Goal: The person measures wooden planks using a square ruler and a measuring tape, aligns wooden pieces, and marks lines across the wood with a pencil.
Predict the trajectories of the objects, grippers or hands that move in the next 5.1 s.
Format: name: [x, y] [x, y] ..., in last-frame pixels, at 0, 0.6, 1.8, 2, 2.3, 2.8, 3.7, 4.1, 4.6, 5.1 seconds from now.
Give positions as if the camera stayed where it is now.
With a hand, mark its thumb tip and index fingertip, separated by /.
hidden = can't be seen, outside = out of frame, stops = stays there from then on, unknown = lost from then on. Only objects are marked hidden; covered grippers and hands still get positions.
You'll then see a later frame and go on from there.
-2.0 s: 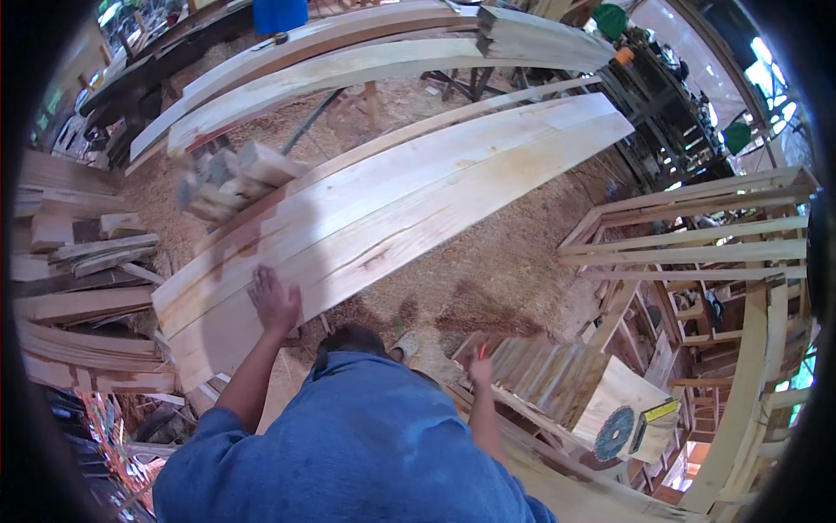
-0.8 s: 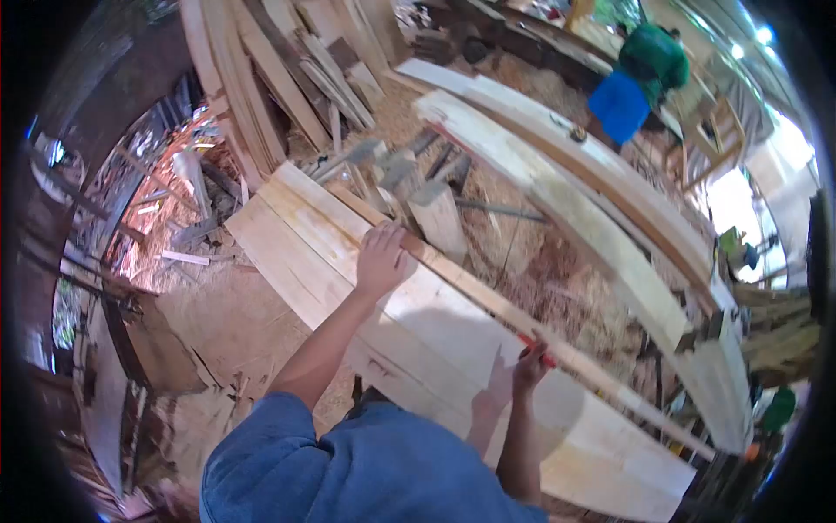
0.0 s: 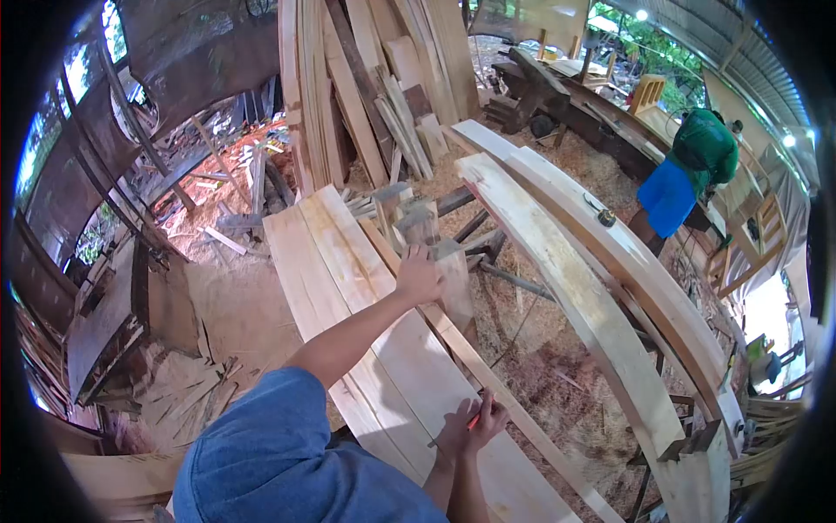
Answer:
thick grey wooden beam: [452, 281] [503, 337] [541, 372] [544, 366] [543, 361] [540, 362] [529, 361] [571, 381] [548, 297] [457, 347]
long thin wooden strip: [481, 373] [508, 402] [518, 415] [510, 408] [510, 405] [516, 411] [533, 425] stops
bright red utility knife: [475, 420] [478, 421] [480, 424] [477, 421] [478, 420] [482, 422] [554, 350] [607, 385] [641, 283] [561, 460]
left hand: [443, 281]/[429, 259] [501, 356]/[497, 328] [548, 396]/[543, 385] [545, 394]/[540, 383] [542, 388]/[540, 377] [540, 388]/[542, 373] [558, 388]/[546, 360] [579, 409]/[576, 365] [575, 370]/[583, 349] [354, 295]/[407, 272]
right hand: [476, 406]/[490, 389] [481, 405]/[504, 394] [493, 409]/[496, 402] [486, 406]/[492, 403] [489, 406]/[493, 405] [487, 410]/[503, 400] [548, 342]/[547, 339] [595, 370]/[588, 365] [637, 247]/[621, 254] [518, 464]/[557, 454]

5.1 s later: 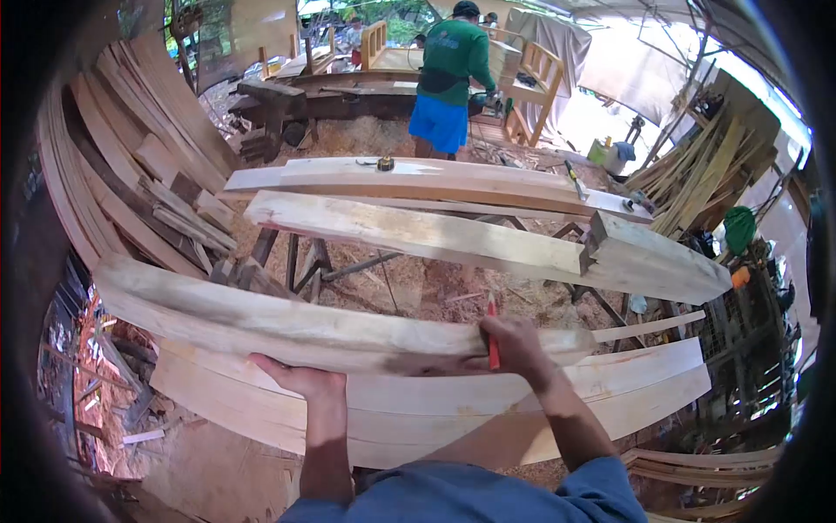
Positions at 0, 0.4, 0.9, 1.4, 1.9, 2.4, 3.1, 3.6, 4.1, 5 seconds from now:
thick grey wooden beam: [346, 335] [407, 414] [529, 418] [526, 410] [489, 412] [468, 413] [540, 412] [570, 405] [566, 401] [550, 392]
bright red utility knife: [492, 333] [486, 412] [568, 408] [572, 393] [552, 430] [514, 434] [523, 485] outside outside outside
left hand: [249, 359]/[268, 315] [295, 424]/[316, 399] [466, 456]/[465, 465] [453, 427]/[447, 395] [447, 434]/[438, 401] [241, 396]/[221, 397] [498, 435]/[507, 399] [534, 436]/[554, 393] [530, 429]/[549, 391] [527, 418]/[539, 382]
right hand: [469, 364]/[485, 333] [464, 433]/[490, 416] [553, 434]/[566, 413] [564, 397]/[571, 391] [545, 421]/[557, 406] [503, 428]/[515, 414] [522, 476]/[521, 476] outside unknown

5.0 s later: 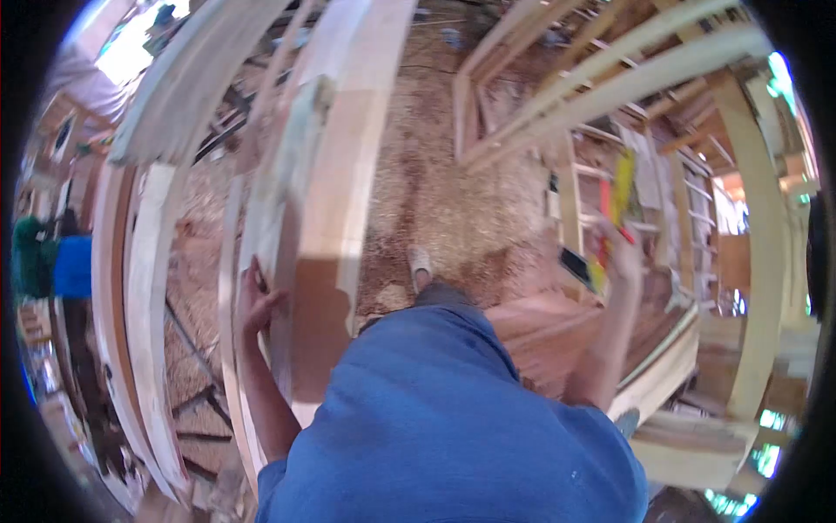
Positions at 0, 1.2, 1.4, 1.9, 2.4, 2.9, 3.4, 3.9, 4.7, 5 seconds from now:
thick grey wooden beam: [277, 242] [283, 286] [283, 286] [283, 286] [283, 286] [283, 286] [283, 286] [283, 286] [280, 301] [263, 280]
yellow try square: [614, 222] [439, 234] [313, 266] [302, 277] [238, 306] [260, 276] [272, 299] [274, 280] [373, 62] [352, 62]
bright red utility knife: [606, 209] [421, 233] [367, 266] [351, 254] [352, 300] hidden hidden hidden hidden [657, 380]
red pencil: [624, 234] [473, 245] [332, 231] [283, 246] hidden hidden hidden hidden hidden [349, 44]
left hand: [293, 292]/[261, 258] [328, 264]/[299, 234] [360, 250]/[351, 228] [311, 251]/[318, 238] [271, 256]/[269, 235] [239, 239]/[242, 230] [244, 279]/[253, 273] [271, 265]/[294, 242] [311, 270]/[258, 274] [294, 269]/[275, 280]
right hand: [602, 221]/[598, 215] [427, 241]/[417, 233] [351, 266]/[344, 242] [345, 273]/[325, 231] [359, 273]/[358, 232] [672, 307]/[679, 312] [665, 332]/[671, 332] [305, 297]/[301, 281] [360, 60]/[361, 63] [357, 66]/[361, 57]

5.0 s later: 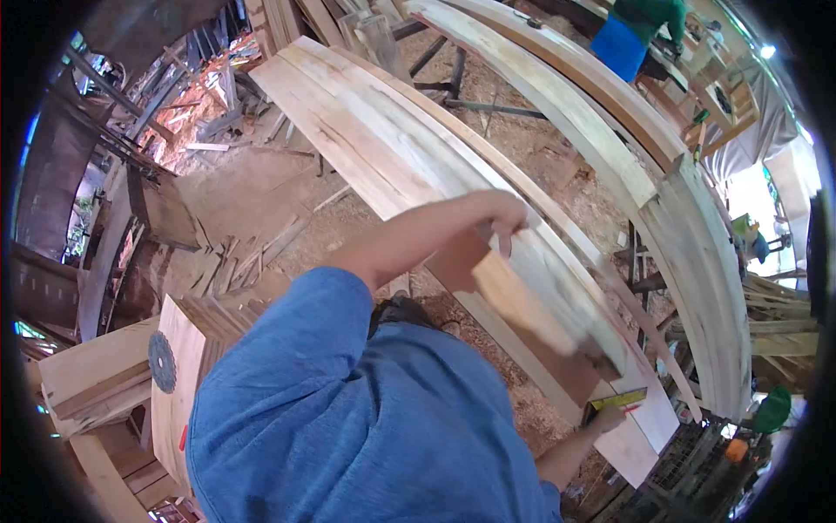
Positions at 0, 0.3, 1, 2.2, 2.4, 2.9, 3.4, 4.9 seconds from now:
thick grey wooden beam: [512, 225] [533, 210] [533, 218] [733, 109] outside [500, 237] [488, 253] [486, 236]
red pencil: [630, 408] [624, 406] [622, 407] [624, 403] [621, 405] [628, 380] [612, 349] [602, 386]
left hand: [503, 259]/[505, 235] [555, 222]/[545, 190] [567, 214]/[542, 190] [730, 105]/[694, 87] unknown
right hand: [608, 404]/[612, 411] [614, 404]/[618, 409] [614, 408]/[617, 410] [610, 406]/[620, 413] [613, 403]/[615, 410] [621, 376]/[608, 374] [601, 353]/[598, 358] [578, 372]/[605, 368]

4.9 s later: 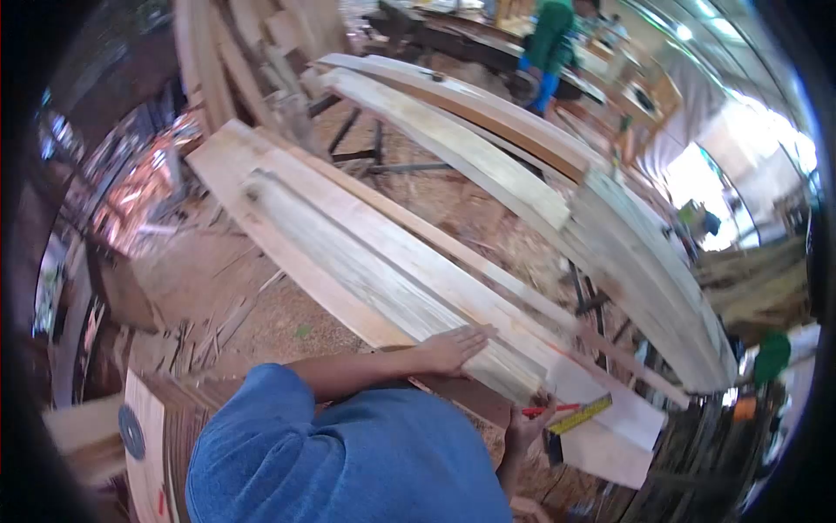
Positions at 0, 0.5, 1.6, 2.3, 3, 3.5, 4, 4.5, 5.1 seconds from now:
thick grey wooden beam: [398, 294] [373, 285] [397, 307] [406, 308] stops
long thin wooden strip: [477, 261] [477, 261] [486, 279] [479, 316] [477, 315] [477, 315] [505, 332] [509, 337] [498, 328]
yellow try square: [575, 418] [575, 418] [575, 418] [576, 421] [544, 439] [519, 369] [515, 388] [510, 395] [509, 396]
red pencil: [549, 409] [528, 351] [524, 342] [579, 437] [575, 443] [576, 425] [533, 439] [562, 427] [553, 401]
left hand: [470, 376]/[485, 340] [378, 275]/[370, 243] [454, 236]/[425, 233] [446, 287]/[417, 279] [496, 360]/[490, 357] [483, 339]/[482, 335] [527, 348]/[530, 339] [537, 368]/[528, 345] [535, 371]/[528, 344]
right hand: [519, 402]/[548, 392] [506, 341]/[518, 341] [508, 341]/[522, 337] [575, 419]/[582, 422] [556, 427]/[565, 431] [562, 417]/[568, 419] [533, 429]/[533, 427] [566, 422]/[565, 414] [552, 397]/[559, 385]

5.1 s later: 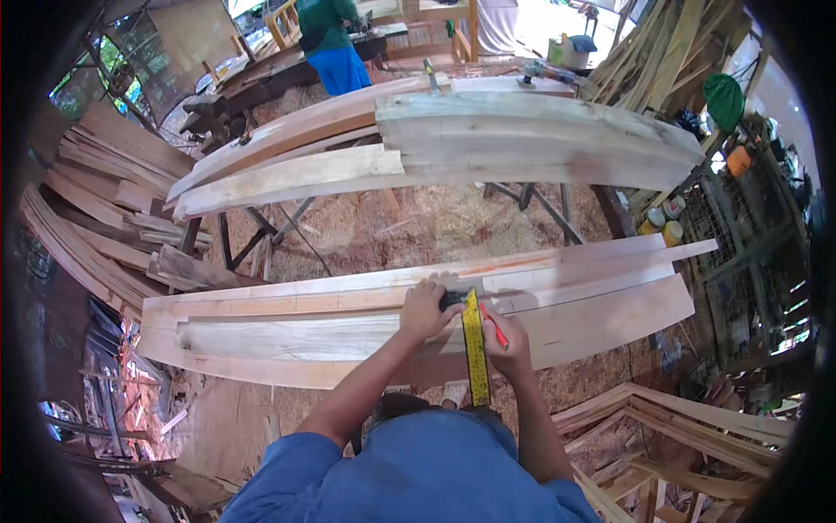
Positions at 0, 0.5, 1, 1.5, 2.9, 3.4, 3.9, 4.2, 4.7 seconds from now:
long thin wooden strip: [418, 294] [417, 293] [435, 291] [436, 294] [440, 291] [438, 293] [413, 294] [403, 291] [405, 290]
yellow try square: [474, 343] [474, 342] [476, 341] [477, 342] [477, 345] [477, 342] [495, 339] [590, 350] [571, 347]
red pencil: [494, 327] [497, 338] [509, 363] [517, 370] [518, 326] [520, 391] [509, 361] [588, 364] [561, 338]
left hand: [463, 309]/[442, 290] [463, 307]/[441, 291] [466, 307]/[444, 293] [465, 307]/[444, 291] [466, 308]/[444, 294] [466, 307]/[444, 295] [448, 303]/[436, 280] [386, 301]/[377, 284] [386, 305]/[376, 289]
right hand: [489, 324]/[488, 308] [491, 332]/[489, 319] [503, 356]/[499, 346] [506, 357]/[502, 353] [511, 324]/[509, 324] [511, 385]/[509, 389] [501, 359]/[500, 367] [579, 357]/[578, 360] [549, 331]/[545, 349]

